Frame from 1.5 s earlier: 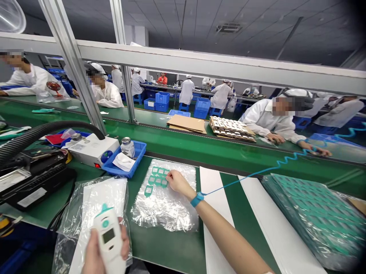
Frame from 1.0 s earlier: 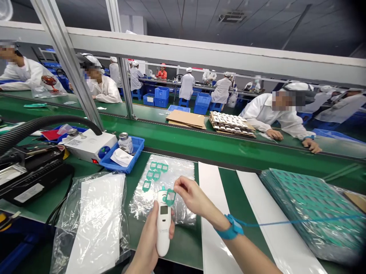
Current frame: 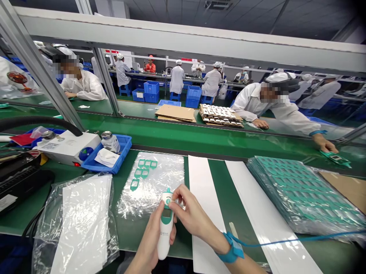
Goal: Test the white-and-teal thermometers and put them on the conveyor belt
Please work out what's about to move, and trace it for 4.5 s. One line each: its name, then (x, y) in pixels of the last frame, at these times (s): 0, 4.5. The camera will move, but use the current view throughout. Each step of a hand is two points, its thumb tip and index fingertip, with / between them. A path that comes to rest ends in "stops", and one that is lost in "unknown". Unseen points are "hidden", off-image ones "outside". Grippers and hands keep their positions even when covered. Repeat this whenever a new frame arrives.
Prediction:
white-and-teal thermometer: (166, 225) (193, 218)
teal display faceplate: (167, 215) (193, 216)
left hand: (165, 202)/(174, 218) (194, 202)/(200, 218)
right hand: (171, 202)/(174, 200) (204, 201)/(197, 188)

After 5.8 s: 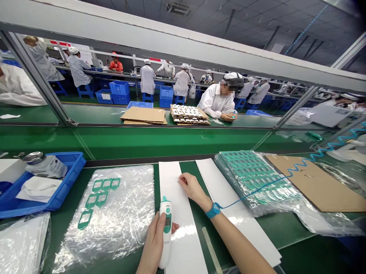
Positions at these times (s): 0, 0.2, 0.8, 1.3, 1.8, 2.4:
white-and-teal thermometer: (165, 232) (165, 232) (161, 238) (161, 241) stops
teal display faceplate: (167, 223) (166, 222) (162, 225) (162, 228) stops
left hand: (164, 210)/(174, 227) (163, 210)/(173, 225) (155, 214)/(172, 234) (155, 215)/(170, 235) stops
right hand: (181, 180)/(180, 181) (183, 177)/(183, 180) (163, 218)/(167, 222) (162, 219)/(166, 223) stops

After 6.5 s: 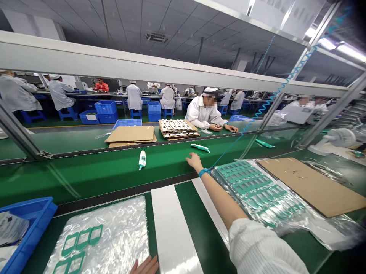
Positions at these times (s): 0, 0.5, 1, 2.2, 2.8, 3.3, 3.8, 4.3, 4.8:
white-and-teal thermometer: (200, 148) (194, 148) outside hidden hidden outside outside outside outside
right hand: (188, 159)/(189, 155) (197, 151)/(200, 151) (148, 228)/(133, 235) outside outside outside outside (184, 233)/(180, 234) (189, 229)/(185, 231)

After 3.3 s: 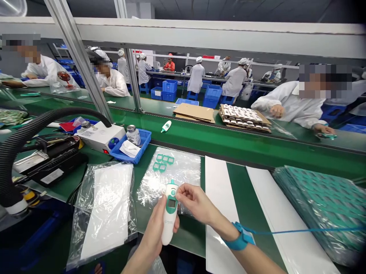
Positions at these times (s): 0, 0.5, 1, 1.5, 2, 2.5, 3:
white-and-teal thermometer: (169, 213) (183, 223) (217, 212) (214, 212) (215, 212) (216, 211) (218, 211)
teal display faceplate: (171, 204) (181, 218) (216, 208) (213, 208) (214, 208) (215, 207) (216, 205)
left hand: (166, 195)/(177, 208) (178, 204)/(184, 224) (211, 198)/(216, 212) (212, 197)/(207, 202) (212, 197)/(210, 203) (213, 197)/(213, 202) (209, 194)/(220, 212)
right hand: (174, 194)/(177, 200) (184, 210)/(185, 198) (233, 190)/(228, 189) (234, 193)/(230, 193) (234, 193)/(232, 194) (232, 193)/(231, 195) (221, 198)/(223, 204)

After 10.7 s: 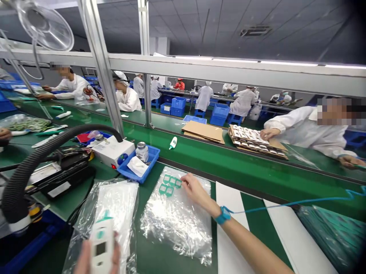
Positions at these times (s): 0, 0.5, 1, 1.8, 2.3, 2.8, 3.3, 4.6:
white-and-teal thermometer: hidden hidden hidden (171, 264) (195, 272) outside hidden (224, 263)
teal display faceplate: (178, 183) (179, 183) (185, 187) (199, 227) (198, 258) (206, 271) hidden (226, 253)
right hand: (185, 186)/(179, 186) (184, 179)/(185, 182) (189, 183)/(190, 186) (203, 216)/(205, 223) (203, 240)/(206, 252) (212, 256)/(214, 253) (235, 254)/(230, 236) (250, 221)/(250, 227)

